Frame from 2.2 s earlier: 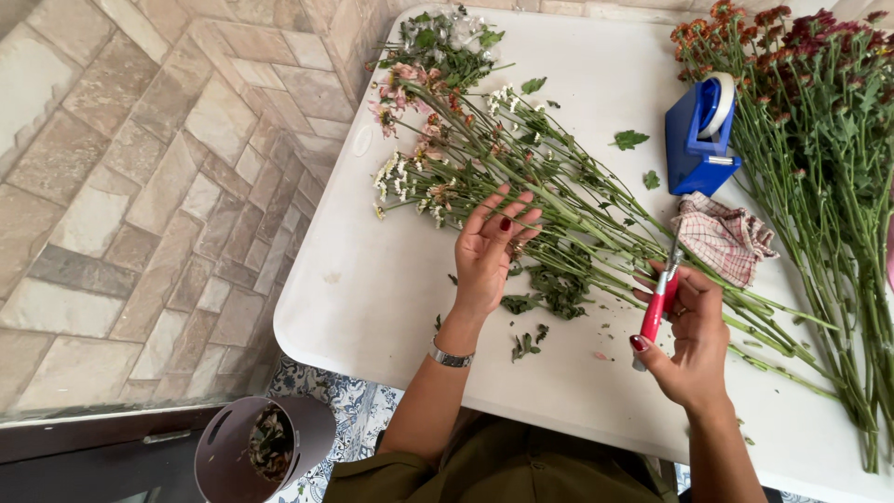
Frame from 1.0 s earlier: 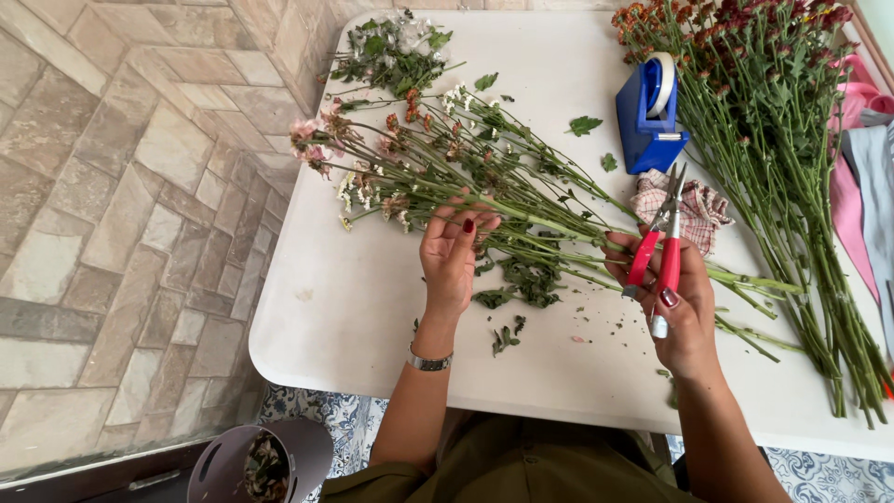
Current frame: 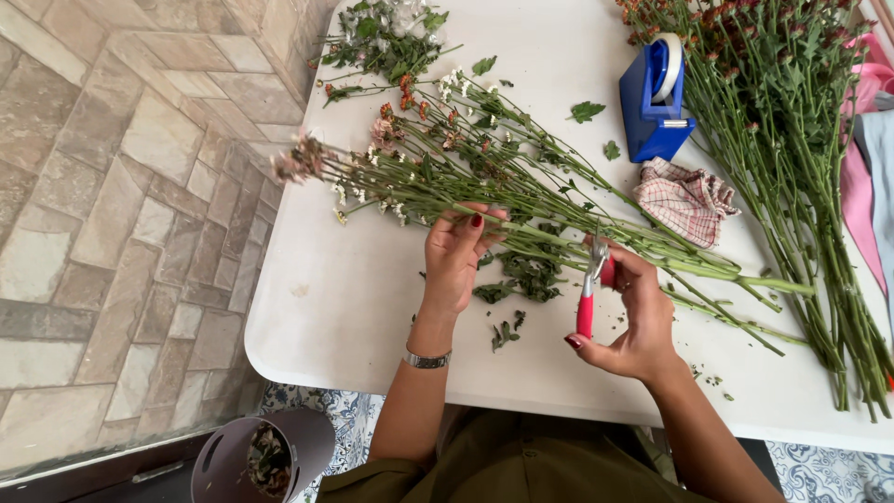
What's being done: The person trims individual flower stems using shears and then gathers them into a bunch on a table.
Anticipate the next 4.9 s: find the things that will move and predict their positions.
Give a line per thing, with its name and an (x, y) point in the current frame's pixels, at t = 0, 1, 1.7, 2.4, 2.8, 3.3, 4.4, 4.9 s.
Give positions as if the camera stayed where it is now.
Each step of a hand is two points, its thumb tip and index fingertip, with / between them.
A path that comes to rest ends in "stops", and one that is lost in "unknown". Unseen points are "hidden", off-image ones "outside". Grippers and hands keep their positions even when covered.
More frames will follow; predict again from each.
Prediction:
red-handled pruning shears: (595, 279) (584, 274) (594, 272) (584, 271) (586, 268) (589, 266) (579, 265) (593, 260)
pink chrysanthemum stem: (524, 231) (499, 227) (501, 229) (496, 228) stops
left hand: (479, 219)/(483, 208) (471, 217)/(470, 221) (474, 224)/(478, 219) (470, 220)/(472, 213) (466, 219)/(466, 214) (460, 217)/(462, 213) (468, 217)/(469, 211) (466, 225)/(467, 223)
right hand: (570, 337)/(613, 256) (594, 327)/(613, 257) (608, 326)/(622, 259) (597, 322)/(618, 248) (601, 311)/(615, 251) (612, 302)/(616, 245) (599, 313)/(607, 251) (611, 311)/(618, 258)

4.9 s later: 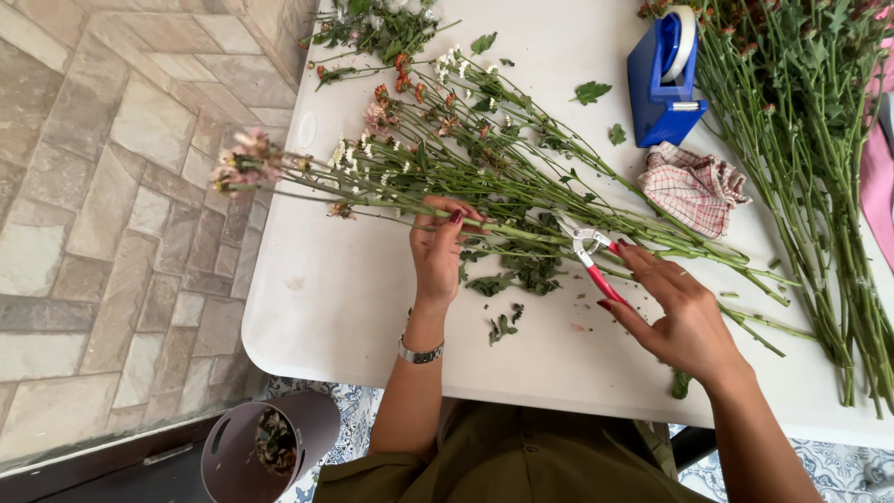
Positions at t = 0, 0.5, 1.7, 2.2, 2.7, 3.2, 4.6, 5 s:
red-handled pruning shears: (594, 253) (584, 271) (577, 261) (577, 260) (583, 257) (604, 268) (542, 265) (544, 262)
left hand: (461, 216)/(462, 214) (458, 218)/(462, 219) (451, 211)/(454, 216) (448, 210)/(453, 214) (447, 210)/(453, 212) (463, 212)/(461, 214) (468, 236)/(470, 237) (466, 236)/(468, 234)
right hand: (612, 307)/(621, 251) (604, 322)/(615, 259) (608, 305)/(605, 250) (606, 302)/(602, 251) (618, 297)/(610, 249) (630, 324)/(635, 248) (571, 300)/(570, 253) (575, 287)/(569, 251)

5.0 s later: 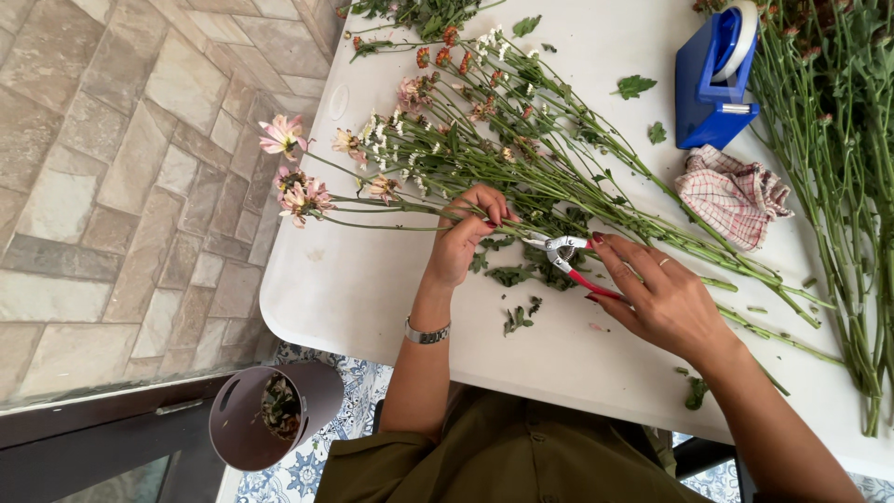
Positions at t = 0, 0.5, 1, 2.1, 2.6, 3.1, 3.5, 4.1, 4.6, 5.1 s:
red-handled pruning shears: (568, 257) (565, 252) (566, 250) (583, 271) (580, 250) (575, 258) (573, 258) (572, 263) (612, 251) (616, 252)
left hand: (491, 223)/(493, 222) (488, 218)/(490, 220) (487, 216)/(489, 219) (497, 220)/(499, 221) (493, 230)/(496, 231) (489, 226)/(491, 225) (497, 226)/(520, 224) (491, 231)/(528, 204) (492, 234)/(528, 216) (488, 229)/(526, 213)
right hand: (597, 286)/(596, 248) (591, 281)/(591, 239) (599, 275)/(591, 240) (600, 318)/(618, 255) (600, 307)/(613, 221) (595, 312)/(597, 234) (593, 313)/(594, 232) (588, 317)/(585, 235) (629, 308)/(653, 230) (626, 308)/(659, 230)

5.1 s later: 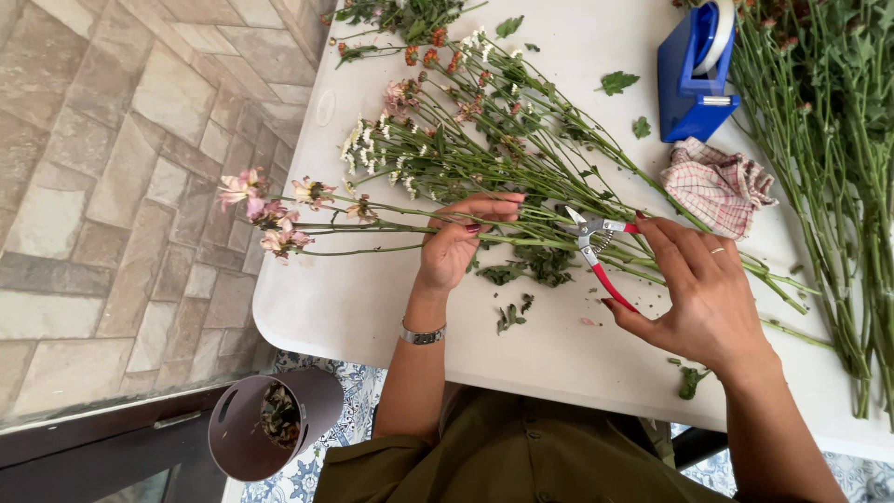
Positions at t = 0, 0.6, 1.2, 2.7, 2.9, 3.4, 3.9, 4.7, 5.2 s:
red-handled pruning shears: (601, 245) (684, 289) (687, 291) (719, 277) (707, 277) (649, 275) (630, 270) (614, 274) (582, 267)
pink chrysanthemum stem: (494, 236) (508, 235) (504, 240) (492, 228) (490, 230) (479, 237) (489, 213) (521, 209) (529, 217)
left hand: (474, 227)/(511, 210) (465, 224)/(502, 205) (456, 232)/(496, 229) (447, 201)/(457, 163) (447, 206)/(438, 158) (460, 213)/(458, 191) (469, 200)/(477, 165) (481, 220)/(479, 162) (523, 228)/(521, 198)
right hand: (613, 299)/(642, 221) (686, 340)/(719, 270) (707, 340)/(709, 277) (720, 329)/(745, 260) (712, 329)/(732, 265) (660, 333)/(647, 259) (622, 317)/(626, 241) (579, 323)/(630, 240) (557, 317)/(604, 240)

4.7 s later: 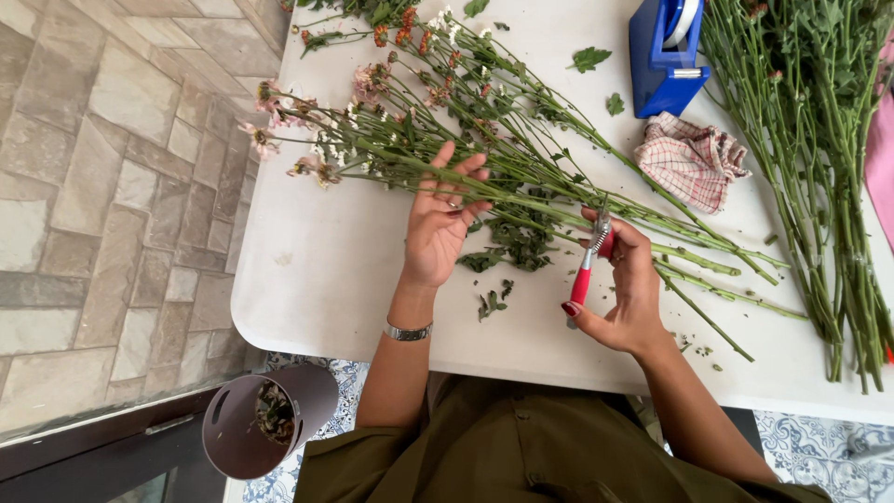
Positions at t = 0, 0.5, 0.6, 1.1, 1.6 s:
red-handled pruning shears: (592, 256) (560, 251) (551, 256) (736, 276) (717, 287)
pink chrysanthemum stem: (496, 194) (505, 202) (505, 202) (487, 195) (471, 194)
left hand: (456, 208)/(451, 147) (499, 213)/(496, 182) (493, 203)/(491, 188) (453, 191)/(449, 180) (448, 191)/(442, 184)
right hand: (559, 307)/(607, 220) (537, 302)/(580, 222) (531, 303)/(571, 226) (714, 344)/(722, 241) (702, 348)/(708, 256)

